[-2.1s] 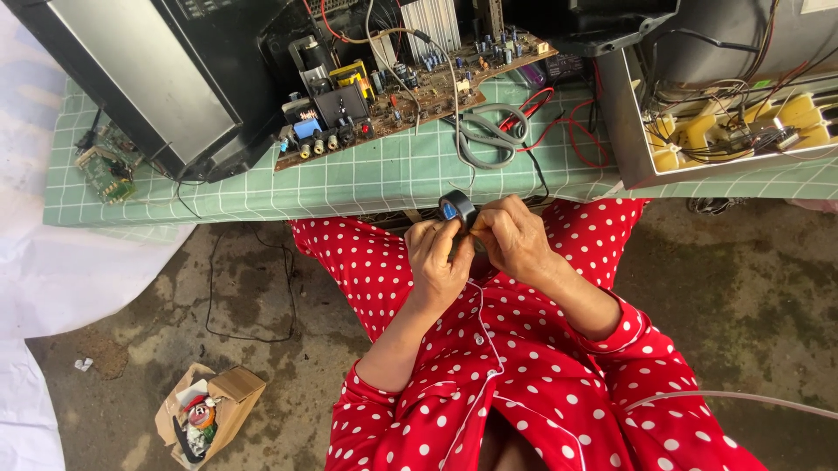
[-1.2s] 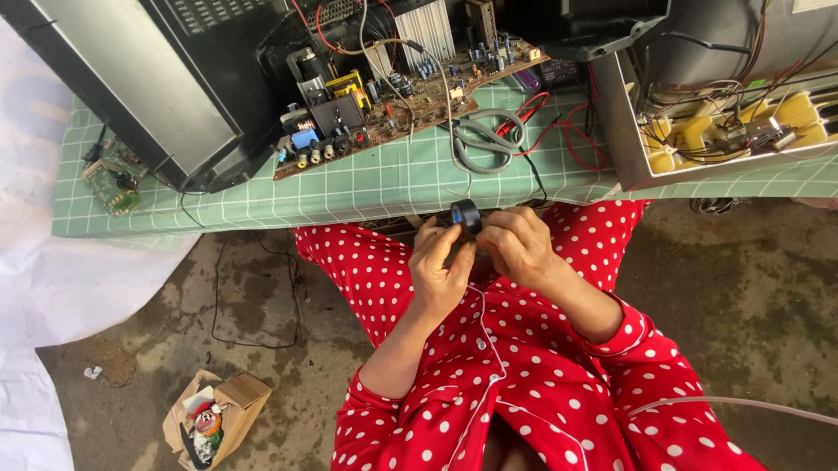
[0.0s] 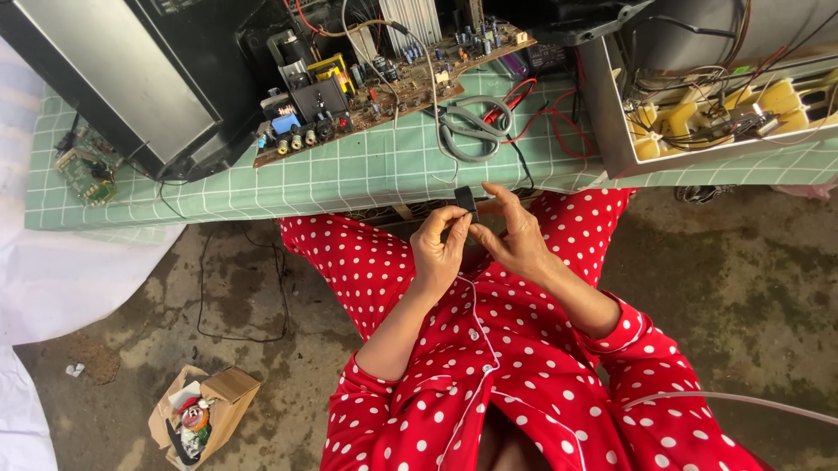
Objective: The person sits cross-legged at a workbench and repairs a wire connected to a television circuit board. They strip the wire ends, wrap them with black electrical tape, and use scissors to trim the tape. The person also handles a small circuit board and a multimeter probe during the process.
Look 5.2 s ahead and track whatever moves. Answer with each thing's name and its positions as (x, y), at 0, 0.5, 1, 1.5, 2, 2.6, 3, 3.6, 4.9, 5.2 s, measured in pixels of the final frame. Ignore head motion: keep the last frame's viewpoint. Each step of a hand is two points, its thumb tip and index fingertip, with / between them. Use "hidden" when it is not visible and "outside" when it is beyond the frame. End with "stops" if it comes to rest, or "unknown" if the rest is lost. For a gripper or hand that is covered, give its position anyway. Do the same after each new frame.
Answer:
black electrical tape roll: (465, 201) (494, 185) (542, 132) stops
thin gray wire: (384, 82) (384, 82) (384, 82) (384, 82) (392, 90) (406, 118) (411, 123) (410, 122) (427, 121) (429, 124)
gray wire with black taped splice: (435, 101) (435, 101) (435, 101) (435, 101) (434, 97) (430, 116) (424, 118) (426, 119) (438, 111) (442, 110)
left hand: (468, 217)/(466, 213) (468, 205)/(465, 197) (432, 190)/(434, 183) (403, 133)/(385, 122) (381, 131)/(382, 128) (427, 222)/(425, 219) (441, 219)/(444, 209) (441, 218)/(446, 215) (445, 211)/(442, 211) (448, 213)/(442, 218)
right hand: (473, 226)/(486, 183) (491, 205)/(502, 171) (535, 153)/(534, 122) (471, 160)/(472, 136) (449, 173)/(446, 171) (460, 221)/(460, 221) (455, 220)/(456, 217) (453, 225)/(457, 218) (456, 201)/(458, 203) (459, 202)/(460, 204)

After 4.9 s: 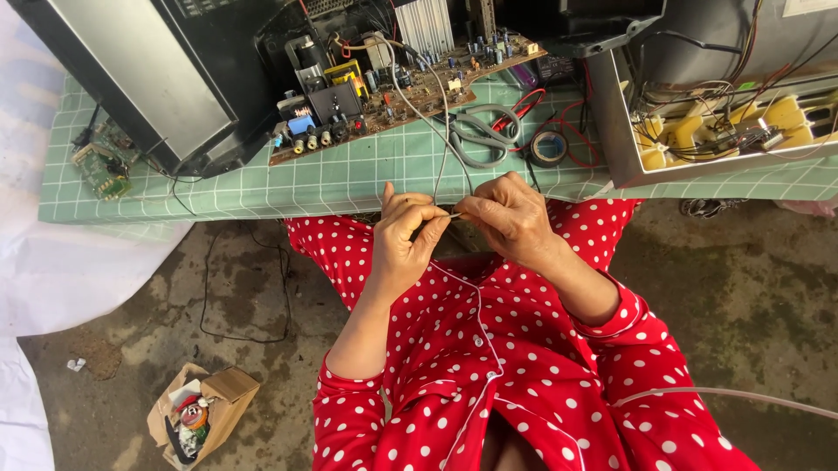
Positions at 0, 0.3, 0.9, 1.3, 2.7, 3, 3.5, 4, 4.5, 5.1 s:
black electrical tape roll: (549, 147) (549, 147) (549, 147) (549, 147) (549, 147) (549, 147) (544, 145) (522, 167) (463, 218) (460, 212)
right hand: (460, 207)/(462, 209) (463, 208)/(464, 210) (465, 204)/(460, 205) (466, 203)/(464, 204) (469, 197)/(466, 197) (468, 195)/(466, 196) (538, 154)/(544, 136) (524, 179)/(529, 142) (473, 221)/(471, 202) (451, 219)/(455, 192)

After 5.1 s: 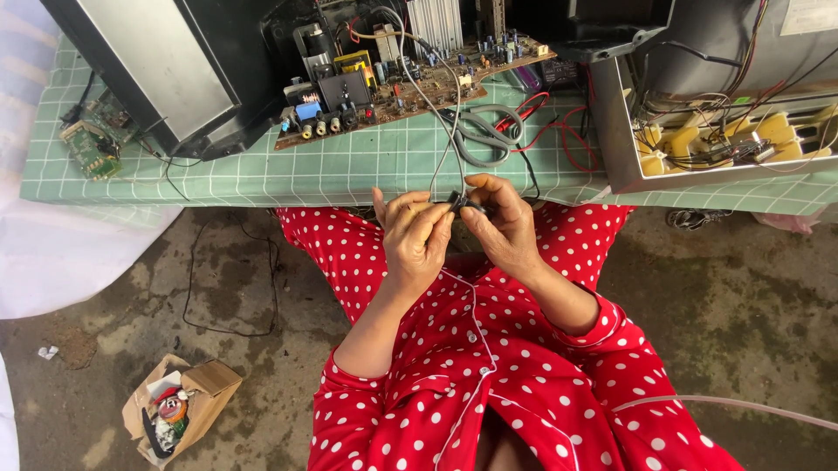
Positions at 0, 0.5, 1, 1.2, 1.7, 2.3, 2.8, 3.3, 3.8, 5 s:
black electrical tape roll: (471, 204) (466, 201) (464, 204) (467, 203) (452, 194) (459, 192) (465, 193) (469, 194) (458, 198) (455, 182)
right hand: (462, 210)/(467, 184) (460, 207)/(456, 192) (455, 209)/(452, 200) (458, 207)/(473, 175) (454, 207)/(451, 201) (463, 207)/(460, 204) (467, 205)/(465, 202) (466, 209)/(465, 202) (465, 214)/(481, 177) (467, 203)/(463, 189)

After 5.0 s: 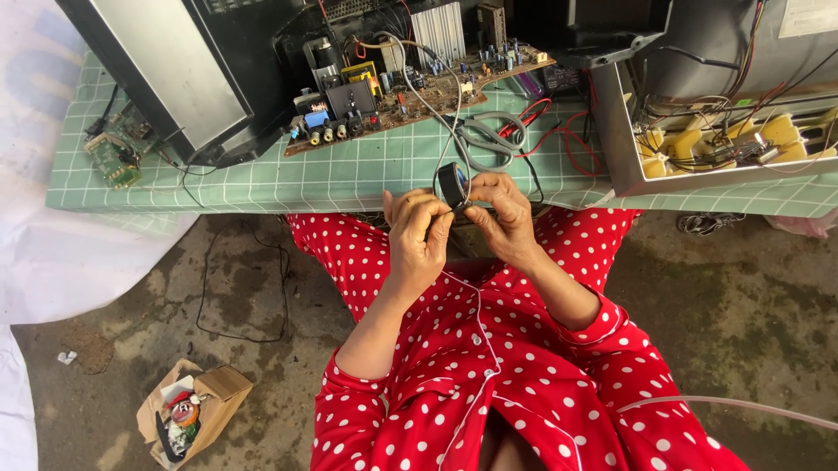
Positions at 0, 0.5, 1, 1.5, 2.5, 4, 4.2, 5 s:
black electrical tape roll: (452, 184) (444, 185) (443, 191) (450, 200) (446, 193) (446, 206) (450, 212) (441, 207)
thin gray wire: (436, 115) (436, 116) (435, 115) (432, 116) (432, 113) (418, 92) (431, 107) (426, 114)
gray wire with black taped splice: (458, 109) (449, 105) (453, 110) (454, 108) (453, 111) (449, 78) (455, 98) (454, 110)
left hand: (451, 211)/(449, 213) (451, 212)/(450, 214) (449, 212)/(444, 212) (450, 210)/(444, 209) (443, 203)/(442, 208) (442, 203)/(439, 203) (442, 202)/(439, 202) (434, 202)/(432, 203)
right hand: (465, 206)/(461, 192) (459, 201)/(456, 192) (460, 218)/(450, 199) (472, 166)/(465, 163) (453, 208)/(457, 205) (445, 143)/(442, 118) (464, 141)/(474, 141) (442, 165)/(452, 166)

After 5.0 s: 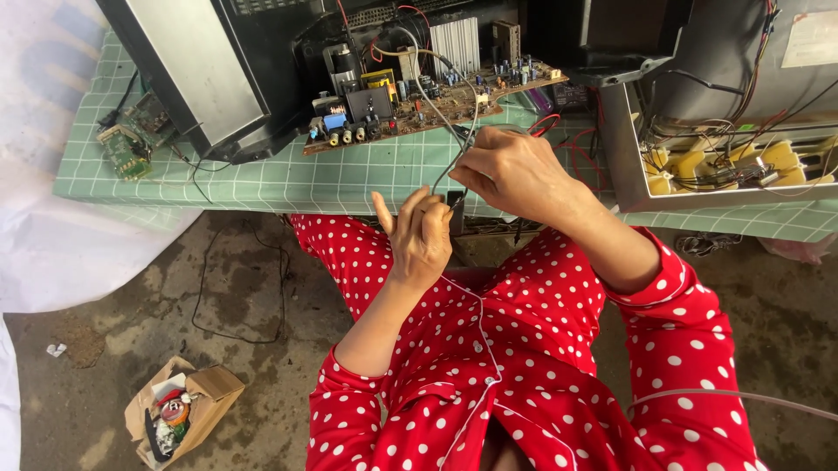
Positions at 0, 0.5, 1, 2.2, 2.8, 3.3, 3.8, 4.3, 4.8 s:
black electrical tape roll: (456, 212) (455, 202) hidden (461, 182) (470, 179) (463, 186) (462, 176) (459, 181) (451, 178)
thin gray wire: (446, 120) (448, 121) (450, 119) (462, 105) (460, 110) stops
left hand: (449, 207)/(446, 207) (457, 204)/(454, 209) (464, 205)/(459, 206) (466, 203)/(460, 205) (471, 208)/(467, 209) (468, 209)/(458, 215) (464, 209)/(458, 206) (471, 212)/(463, 217) (467, 204)/(460, 210)
right hand: (459, 170)/(469, 172) (453, 184)/(487, 184) (458, 201)/(489, 211) (468, 191)/(469, 195) (475, 189)/(475, 189) (478, 211)/(476, 203) (484, 196)/(478, 193) (462, 205)/(468, 191) (463, 199)/(463, 196)

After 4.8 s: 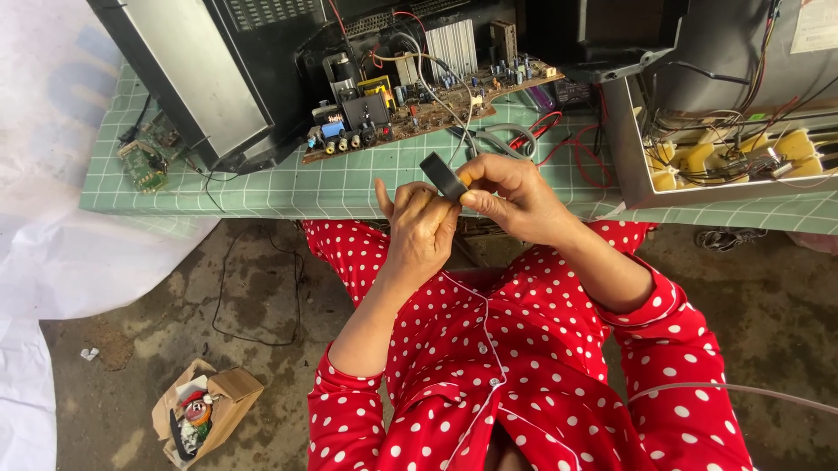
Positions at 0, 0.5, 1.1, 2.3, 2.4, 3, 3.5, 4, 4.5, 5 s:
black electrical tape roll: (443, 177) (464, 213) (464, 230) (462, 244) (461, 243) (469, 241) (471, 238) (464, 236) (467, 222) (454, 224)
left hand: (462, 202)/(456, 208) (452, 203)/(447, 213) (448, 206)/(448, 205) (448, 214)/(446, 220) (447, 214)/(445, 220) (454, 218)/(451, 223) (459, 219)/(454, 210) (453, 213)/(450, 210) (457, 215)/(456, 212) (442, 211)/(445, 212)
right hand: (455, 196)/(456, 194) (478, 235)/(476, 232) (485, 244)/(478, 244) (459, 223)/(461, 228) (458, 224)/(461, 229) (462, 221)/(462, 194) (468, 216)/(465, 217) (462, 215)/(464, 188) (468, 212)/(465, 194) (574, 150)/(565, 147)

